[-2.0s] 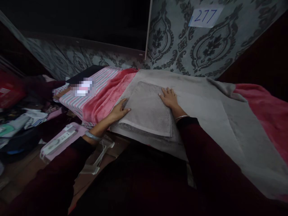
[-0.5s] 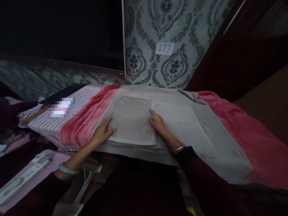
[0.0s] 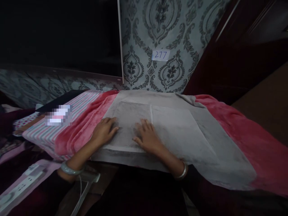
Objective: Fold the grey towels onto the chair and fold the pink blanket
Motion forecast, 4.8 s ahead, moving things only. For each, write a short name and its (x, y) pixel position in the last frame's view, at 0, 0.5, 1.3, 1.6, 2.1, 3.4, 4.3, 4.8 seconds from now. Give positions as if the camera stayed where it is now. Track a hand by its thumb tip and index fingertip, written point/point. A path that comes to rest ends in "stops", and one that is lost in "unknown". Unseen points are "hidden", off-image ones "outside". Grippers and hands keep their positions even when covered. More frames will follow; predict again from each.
small grey towel: (152, 127) (152, 127) (152, 127) (153, 127) (152, 125) (142, 125) stops
left hand: (118, 128)/(116, 120) (127, 127)/(128, 120) (151, 114)/(150, 108) (151, 114)/(151, 109) (148, 108)/(150, 106) (134, 111)/(133, 110) unknown
right hand: (134, 137)/(136, 124) (133, 144)/(135, 129) (190, 119)/(192, 119) (191, 122)/(193, 120) (182, 108)/(179, 103) (170, 125)/(166, 123) (170, 126)/(168, 124) (170, 127)/(168, 125)

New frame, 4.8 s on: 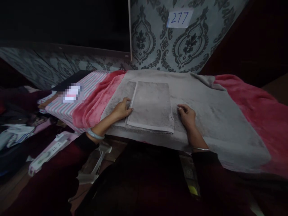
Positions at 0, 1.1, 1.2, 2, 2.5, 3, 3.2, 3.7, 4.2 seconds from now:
left hand: (132, 110)/(131, 101) (137, 115)/(138, 110) (139, 120)/(141, 114) (128, 124)/(133, 124) (131, 103)/(128, 108) (140, 80)/(138, 81) (137, 82)/(137, 81) (144, 86)/(142, 79) (148, 91)/(143, 85)
right hand: (179, 108)/(177, 106) (178, 106)/(174, 104) (171, 109)/(167, 104) (160, 128)/(151, 125) (142, 121)/(138, 111) (136, 128)/(131, 115) unknown

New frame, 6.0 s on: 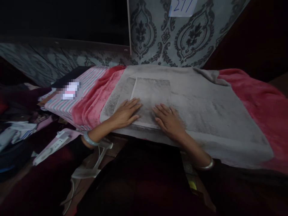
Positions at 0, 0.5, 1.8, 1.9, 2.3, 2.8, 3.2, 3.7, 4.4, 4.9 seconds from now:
left hand: (138, 118)/(141, 107) (137, 130)/(142, 114) (141, 118)/(144, 108) (145, 122)/(148, 108) (143, 125)/(147, 111) (152, 90)/(151, 83) (149, 88)/(143, 83) (140, 84)/(136, 79) (142, 89)/(140, 83) (149, 110)/(149, 99)
right hand: (155, 121)/(150, 110) (149, 129)/(148, 115) (152, 111)/(147, 103) (149, 110)/(145, 102) (147, 103)/(145, 95) (148, 92)/(145, 86) (150, 89)/(149, 84) (156, 90)/(154, 86) (155, 89)/(154, 84) (151, 105)/(150, 98)

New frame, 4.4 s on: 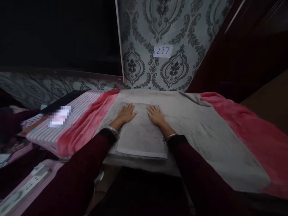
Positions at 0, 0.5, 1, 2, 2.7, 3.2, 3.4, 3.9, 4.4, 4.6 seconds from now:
small grey towel: (140, 128) (140, 128) (140, 128) (140, 128) (139, 127) (144, 91) (151, 71) (146, 128) stops
left hand: (136, 112)/(134, 106) (143, 134)/(143, 122) (126, 137)/(128, 126) (135, 107)/(134, 103) (135, 104)/(135, 102) (132, 65)/(131, 58) (126, 65)/(130, 59) (123, 139)/(126, 134) (118, 137)/(124, 134) (121, 139)/(126, 135)
right hand: (149, 112)/(147, 107) (146, 129)/(144, 121) (146, 131)/(144, 122) (153, 112)/(158, 106) (153, 109)/(153, 107) (165, 77)/(167, 74) (175, 79)/(175, 73) (166, 151)/(157, 143) (149, 161)/(143, 149) (149, 156)/(144, 150)

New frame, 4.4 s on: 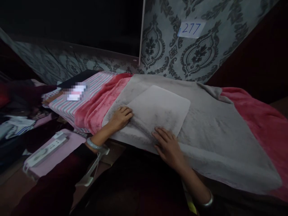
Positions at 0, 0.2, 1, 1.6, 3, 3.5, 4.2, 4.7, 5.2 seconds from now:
left hand: (128, 118)/(134, 116) (131, 119)/(136, 117) (149, 128)/(148, 114) (145, 123)/(147, 110) (136, 117)/(137, 108) (147, 119)/(147, 112) (165, 141)/(171, 129) (159, 129)/(162, 124) (142, 116)/(138, 106)
right hand: (157, 143)/(152, 132) (158, 138)/(153, 133) (171, 107)/(171, 100) (147, 108)/(145, 100) (154, 88)/(154, 85) (162, 117)/(159, 109) (181, 103)/(179, 98) (157, 119)/(154, 113) (153, 125)/(152, 114)

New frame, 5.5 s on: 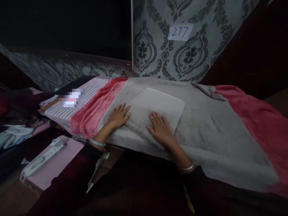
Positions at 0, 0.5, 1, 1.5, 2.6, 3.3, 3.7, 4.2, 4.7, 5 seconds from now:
left hand: (129, 113)/(129, 106) (148, 124)/(150, 115) (128, 118)/(130, 111) (152, 122)/(155, 112) (135, 125)/(136, 125) (132, 125)/(131, 118) (131, 126)/(131, 119) (131, 124)/(131, 118) stops
right hand: (147, 125)/(149, 115) (151, 133)/(152, 122) (154, 137)/(153, 125) (154, 129)/(155, 119) (138, 119)/(131, 112) (129, 116)/(123, 111) (144, 95)/(143, 91) (146, 100)/(145, 93) (168, 109)/(166, 102) (168, 112)/(167, 106)

